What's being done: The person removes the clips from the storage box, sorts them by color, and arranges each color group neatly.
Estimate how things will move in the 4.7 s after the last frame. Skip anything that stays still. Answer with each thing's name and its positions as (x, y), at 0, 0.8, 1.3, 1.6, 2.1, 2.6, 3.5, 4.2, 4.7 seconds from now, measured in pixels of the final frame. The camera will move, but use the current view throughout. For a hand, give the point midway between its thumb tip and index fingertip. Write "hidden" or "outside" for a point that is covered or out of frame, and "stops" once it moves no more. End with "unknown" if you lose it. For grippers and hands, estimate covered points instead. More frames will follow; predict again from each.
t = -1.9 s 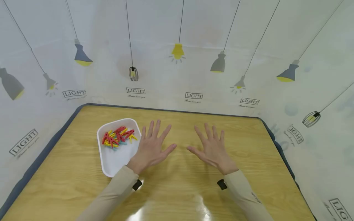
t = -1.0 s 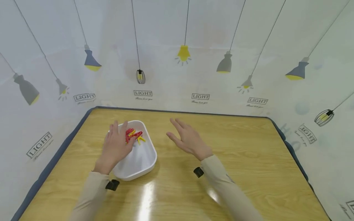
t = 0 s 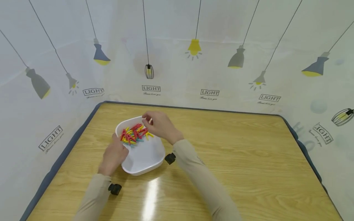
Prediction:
red clothespin: (131, 138) (131, 138) (127, 135) (127, 135) (129, 125) (136, 117) (171, 121) (183, 129) (183, 131)
right hand: (146, 120) (134, 135) (135, 137) (136, 136) (135, 125) (142, 118) (175, 122) (185, 129) (185, 132)

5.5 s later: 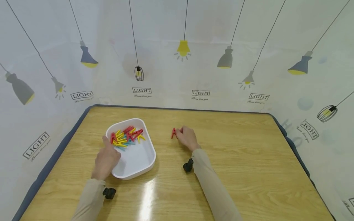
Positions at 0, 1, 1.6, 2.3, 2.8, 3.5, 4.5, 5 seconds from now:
red clothespin: (130, 136) (130, 136) (130, 136) (128, 135) (126, 137) (124, 133) (142, 123) (152, 123)
right hand: (178, 131) (148, 113) (134, 129) (133, 137) (134, 137) (130, 133) (146, 124) (155, 124)

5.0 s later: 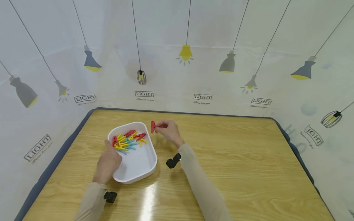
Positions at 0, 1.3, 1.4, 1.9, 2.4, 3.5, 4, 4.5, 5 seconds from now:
red clothespin: (153, 126) (179, 131) (180, 132) (185, 134) stops
right hand: (157, 127) (181, 132) (182, 132) (187, 135) (187, 135) (189, 134) (187, 131) (179, 124) (165, 119)

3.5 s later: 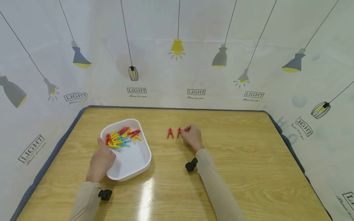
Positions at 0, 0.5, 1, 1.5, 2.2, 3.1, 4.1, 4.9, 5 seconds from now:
right hand: (183, 130) (182, 127) (173, 120) (159, 115) (143, 121) (131, 124) (116, 136) stops

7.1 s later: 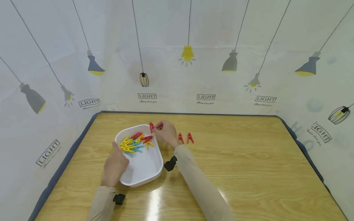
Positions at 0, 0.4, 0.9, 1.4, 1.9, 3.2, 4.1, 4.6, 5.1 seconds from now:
red clothespin: (152, 127) (160, 128) (169, 130) (176, 133) (183, 134) (198, 137) stops
right hand: (157, 128) (165, 129) (173, 131) (179, 133) (187, 134) (200, 137) (202, 137) (203, 135) (202, 131)

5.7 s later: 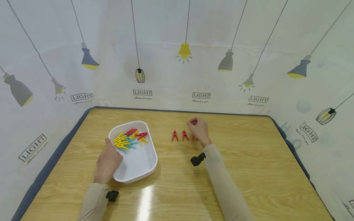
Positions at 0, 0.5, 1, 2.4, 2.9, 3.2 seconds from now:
right hand: (189, 122) (181, 121) (171, 121) (141, 128) (140, 131) (141, 133)

